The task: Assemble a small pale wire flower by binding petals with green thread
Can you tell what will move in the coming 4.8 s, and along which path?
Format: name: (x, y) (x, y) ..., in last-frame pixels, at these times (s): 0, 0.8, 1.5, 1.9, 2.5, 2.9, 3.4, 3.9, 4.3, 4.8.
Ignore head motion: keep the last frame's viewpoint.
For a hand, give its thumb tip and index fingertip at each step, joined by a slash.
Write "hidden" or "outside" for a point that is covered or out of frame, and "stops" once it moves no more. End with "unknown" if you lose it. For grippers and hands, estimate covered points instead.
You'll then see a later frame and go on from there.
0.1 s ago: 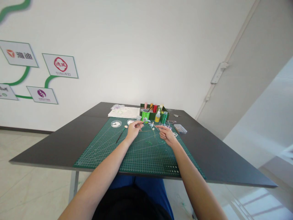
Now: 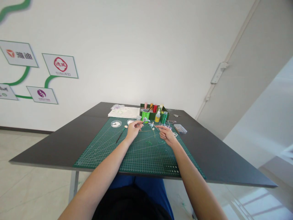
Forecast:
pale blue wire flower on a dark stick: (143, 123) (140, 120) (133, 116) (131, 115) (132, 114) (134, 114) (131, 113) (128, 113) (127, 113) (134, 113)
left hand: (143, 125)/(144, 122) (140, 123)/(141, 120) (134, 118)/(133, 116) (132, 118)/(131, 115) (132, 118)/(132, 115) (134, 117)/(135, 114) (132, 115)/(132, 113) (130, 115)/(129, 113) (129, 116)/(128, 113) (135, 116)/(135, 113)
right hand: (158, 129)/(156, 127) (159, 130)/(157, 128) (163, 127)/(162, 125) (166, 125)/(166, 124) unknown

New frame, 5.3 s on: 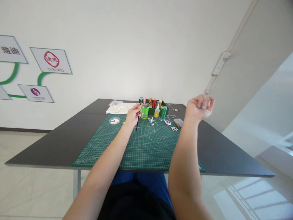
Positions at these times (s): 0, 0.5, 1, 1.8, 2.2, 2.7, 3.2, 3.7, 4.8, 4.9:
pale blue wire flower on a dark stick: (140, 106) (140, 106) (140, 94) (143, 92) (138, 90) (124, 86) (129, 85) (153, 108) (145, 120) (146, 121)
left hand: (142, 107)/(141, 104) (142, 106)/(141, 105) (142, 95)/(140, 93) (144, 95)/(143, 92) (139, 92)/(138, 89) (127, 87)/(126, 81) (132, 86)/(131, 81) (153, 111)/(153, 108) (143, 122)/(146, 120) (143, 123)/(145, 121)
right hand: (193, 100)/(188, 106) (153, 111)/(153, 114) (124, 142)/(121, 137) (129, 140)/(126, 149) (131, 148)/(127, 154) (119, 153)/(118, 145) (118, 157)/(120, 150) (156, 113)/(158, 112) (150, 126)/(145, 126) (150, 127)/(146, 126)

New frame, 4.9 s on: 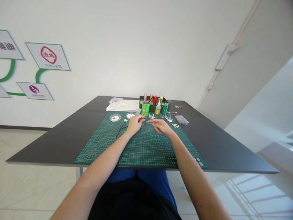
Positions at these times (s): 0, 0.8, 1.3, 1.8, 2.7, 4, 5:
pale blue wire flower on a dark stick: (146, 118) (146, 121) (149, 127) (151, 130) (154, 130) (149, 119) (144, 114)
left hand: (144, 120)/(146, 119) (143, 123)/(146, 122) (146, 127)/(149, 127) (149, 130)/(152, 131) (151, 131)/(153, 131) (149, 122)/(150, 119) (144, 118)/(144, 115)
right hand: (151, 124)/(147, 123) (152, 126)/(148, 126) (157, 121)/(154, 121) (158, 118)/(153, 116) (158, 118)/(155, 115) (163, 122)/(159, 121) (167, 124)/(165, 121)

